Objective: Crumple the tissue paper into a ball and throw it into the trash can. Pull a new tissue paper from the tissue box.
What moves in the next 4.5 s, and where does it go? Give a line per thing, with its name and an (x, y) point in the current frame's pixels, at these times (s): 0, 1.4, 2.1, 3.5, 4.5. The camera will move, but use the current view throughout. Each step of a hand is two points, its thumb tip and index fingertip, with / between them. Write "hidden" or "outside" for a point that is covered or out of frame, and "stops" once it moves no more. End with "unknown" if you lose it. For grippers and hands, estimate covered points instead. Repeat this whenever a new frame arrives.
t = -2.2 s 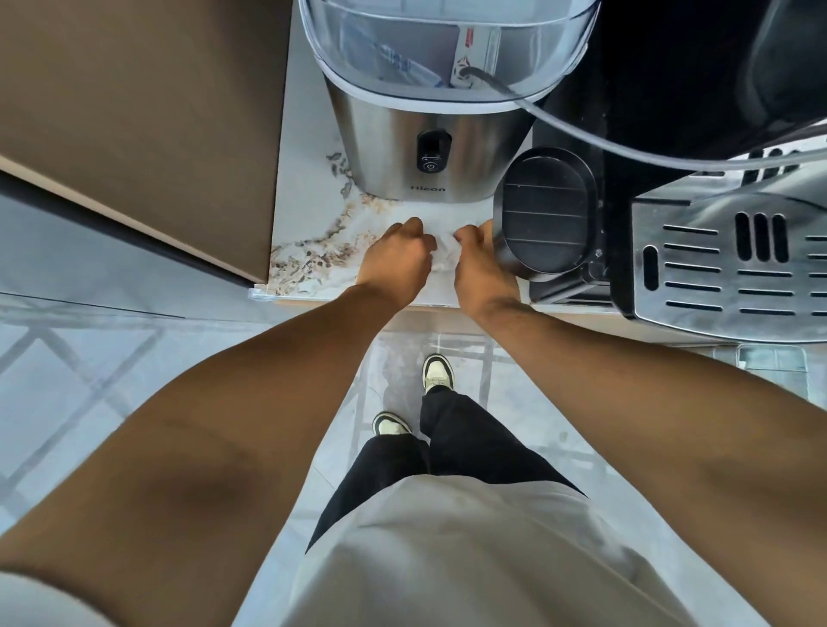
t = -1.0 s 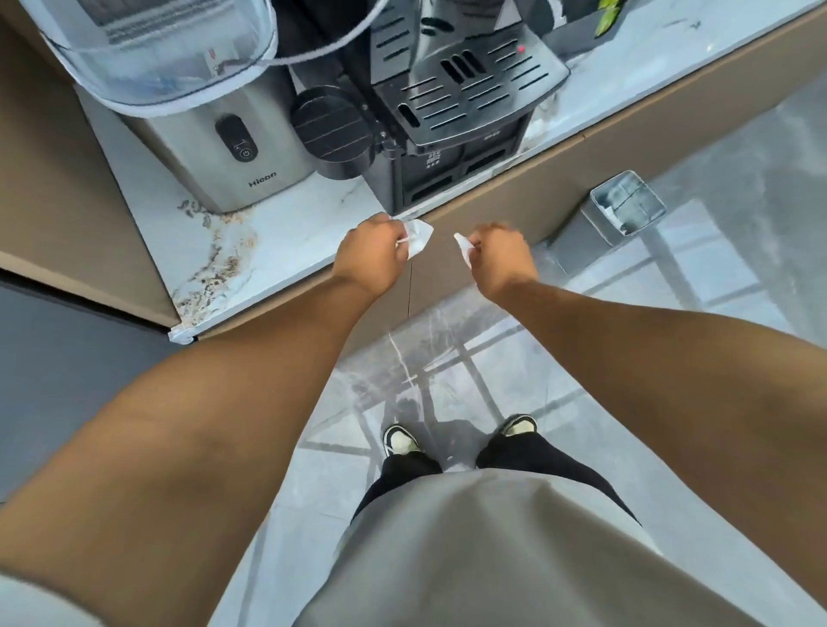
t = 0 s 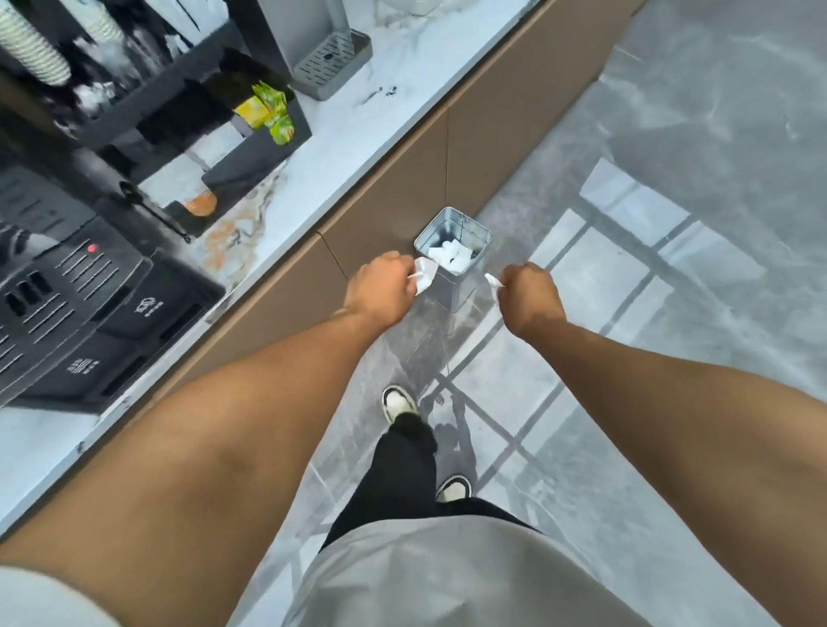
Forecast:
crumpled white tissue piece: (424, 271) (447, 198) (440, 236) hidden hidden
crumpled white tissue piece: (494, 283) (470, 198) (454, 231) hidden hidden
left hand: (410, 277)/(410, 277) (444, 202)/(446, 205) (441, 242)/(441, 246) (482, 128)/(460, 140) outside
right hand: (515, 286)/(509, 287) (476, 190)/(473, 195) (458, 225)/(459, 227) (490, 116)/(483, 112) outside

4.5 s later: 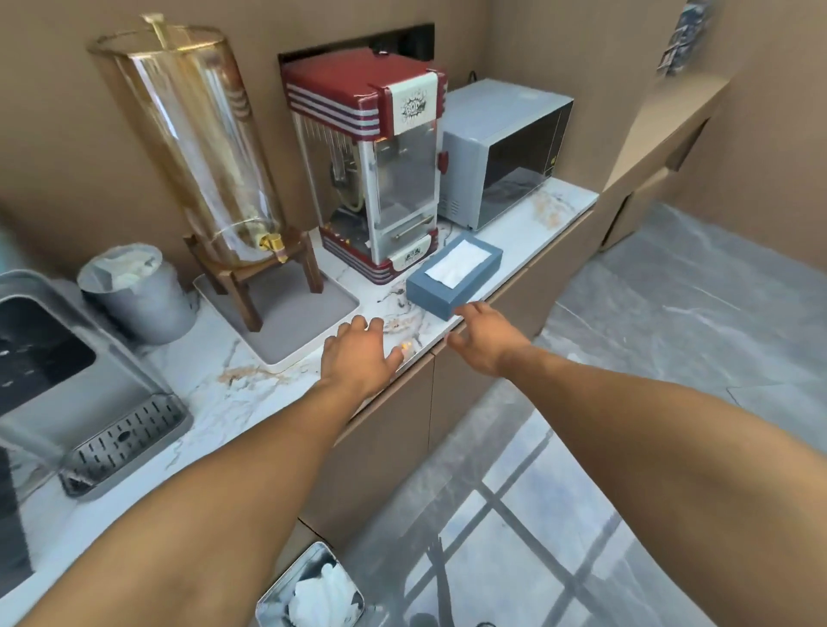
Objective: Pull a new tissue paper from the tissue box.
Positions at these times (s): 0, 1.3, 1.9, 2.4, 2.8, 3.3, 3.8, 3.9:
white tissue sheet: (457, 264) (457, 264) (455, 270) (456, 261) (427, 266) (382, 323) (301, 469) (284, 488)
left hand: (396, 346)/(377, 326) (440, 260)/(430, 258) (436, 264)/(434, 267) (430, 256)/(433, 261) (399, 264)/(400, 268) (347, 343)/(348, 339) (254, 520)/(255, 504) (226, 553)/(228, 535)
right hand: (448, 333)/(459, 308) (482, 243)/(468, 239) (467, 244)/(461, 246) (464, 240)/(465, 242) (435, 248)/(435, 248) (385, 299)/(385, 302) (302, 418)/(297, 423) (284, 434)/(277, 438)

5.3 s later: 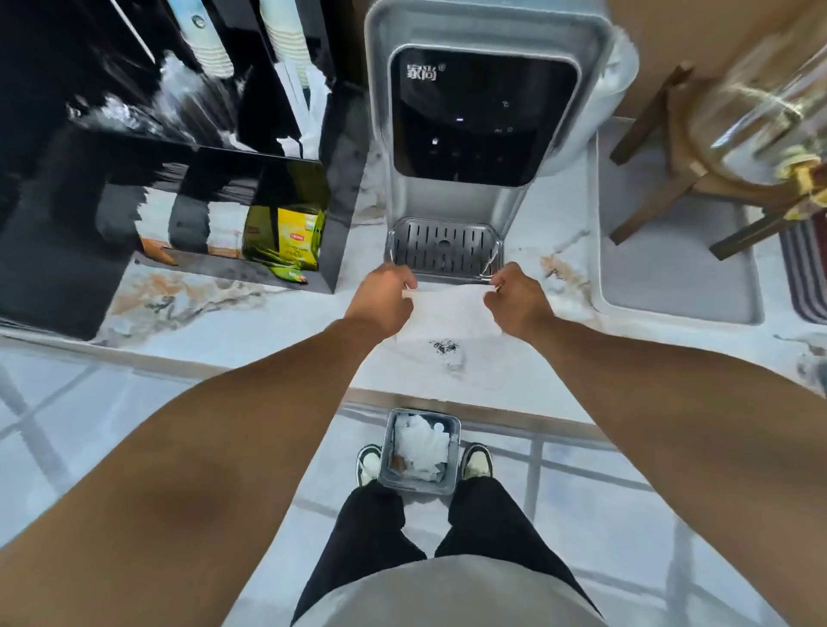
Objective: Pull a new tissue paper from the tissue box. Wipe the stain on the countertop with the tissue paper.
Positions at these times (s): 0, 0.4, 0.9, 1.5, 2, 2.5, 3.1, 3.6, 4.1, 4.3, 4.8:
white tissue sheet: (447, 310) (434, 310) (411, 320) (432, 308) (427, 318) (422, 367) (438, 320) (428, 362) (420, 327) (417, 348) (412, 397)
left hand: (399, 300)/(409, 288) (382, 306)/(392, 285) (377, 318)/(374, 283) (379, 321)/(379, 287) stops
right hand: (492, 294)/(494, 286) (476, 297)/(483, 293) (421, 314)/(435, 302) (464, 303)/(447, 293) (459, 318)/(444, 306) (451, 362)/(434, 351) (457, 306)/(450, 309) (441, 355)/(436, 349) (429, 314)/(423, 310) (423, 334)/(415, 331) (421, 387)/(413, 388)

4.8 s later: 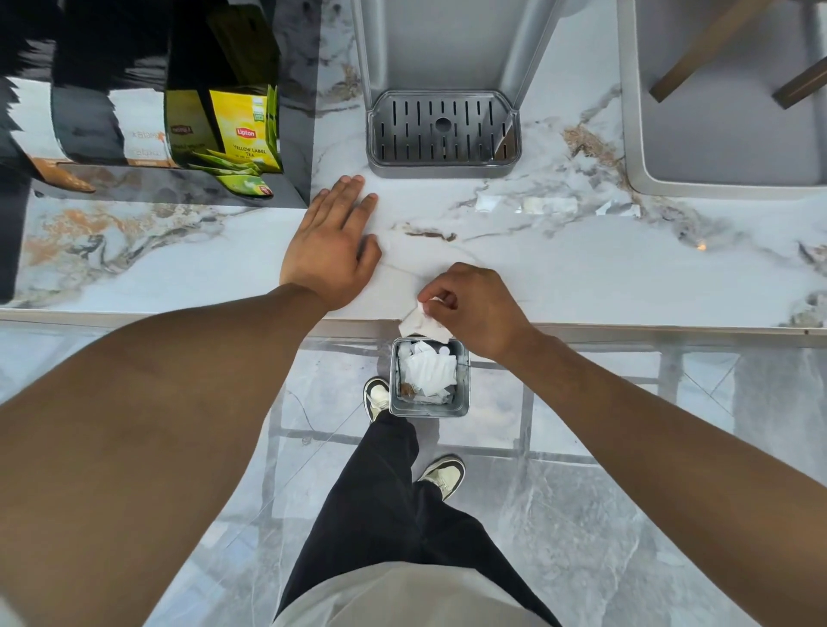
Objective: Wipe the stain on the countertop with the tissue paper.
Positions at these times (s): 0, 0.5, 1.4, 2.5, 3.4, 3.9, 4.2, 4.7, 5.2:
white tissue sheet: (424, 322) (458, 228) (531, 256) (447, 324) (434, 213) (419, 346) (443, 208) (441, 287) (438, 339)
right hand: (433, 309)/(424, 311) (471, 212)/(463, 210) (552, 253)/(539, 252) (463, 312)/(452, 317) (458, 204)/(448, 222) (421, 330)/(412, 336) (458, 199)/(447, 202) (462, 265)/(448, 264) (462, 328)/(451, 324)

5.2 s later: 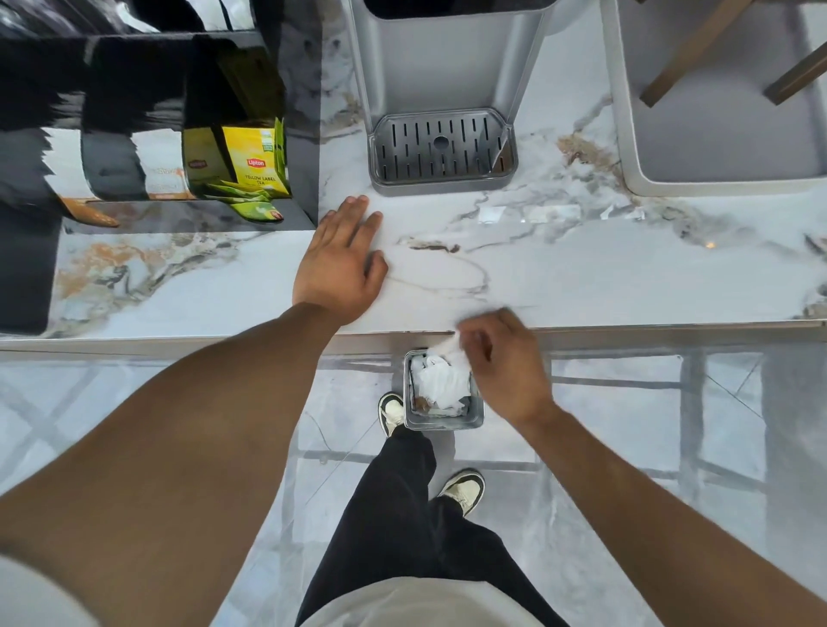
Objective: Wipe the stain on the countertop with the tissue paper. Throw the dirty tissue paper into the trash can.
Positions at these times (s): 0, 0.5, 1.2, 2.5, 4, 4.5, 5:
white tissue sheet: (447, 348) (446, 236) (434, 257) (450, 214) (465, 222) (473, 345) (464, 387)
left hand: (374, 251)/(368, 215) (374, 250)/(370, 214) (383, 254)/(375, 221) (391, 202)/(388, 216) (383, 192)/(374, 210) (397, 330)/(390, 335) (410, 377)/(406, 384)
right hand: (470, 336)/(459, 333) (470, 219)/(460, 216) (495, 243)/(491, 223) (508, 207)/(511, 202) (551, 186)/(553, 211) (548, 320)/(547, 322) (519, 377)/(522, 376)

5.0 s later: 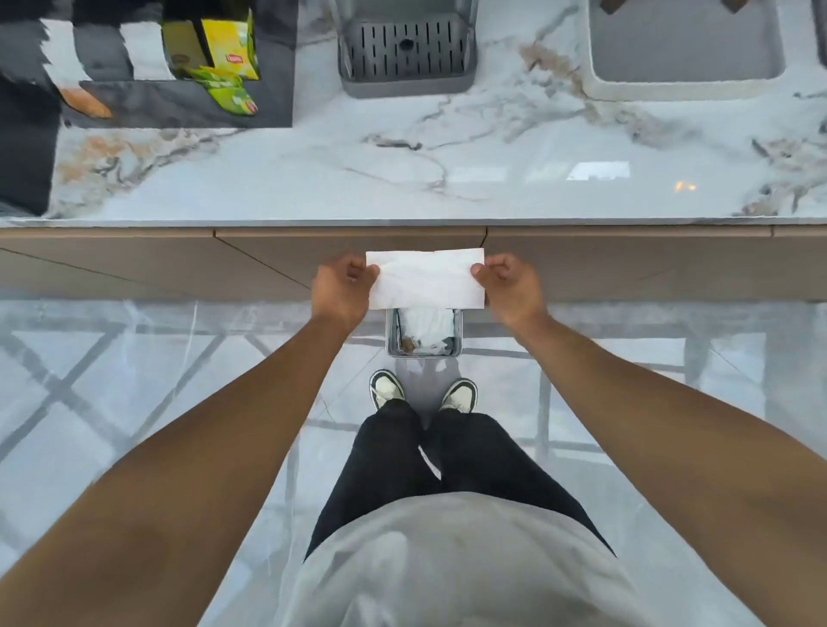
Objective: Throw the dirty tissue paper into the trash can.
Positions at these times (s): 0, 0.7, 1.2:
white tissue sheet: (425, 279) (422, 321) (424, 320)
left hand: (374, 268)/(371, 275) (392, 316)/(390, 317) (397, 313)/(398, 316)
right hand: (475, 271)/(479, 271) (453, 318)/(450, 317) (454, 316)/(450, 314)

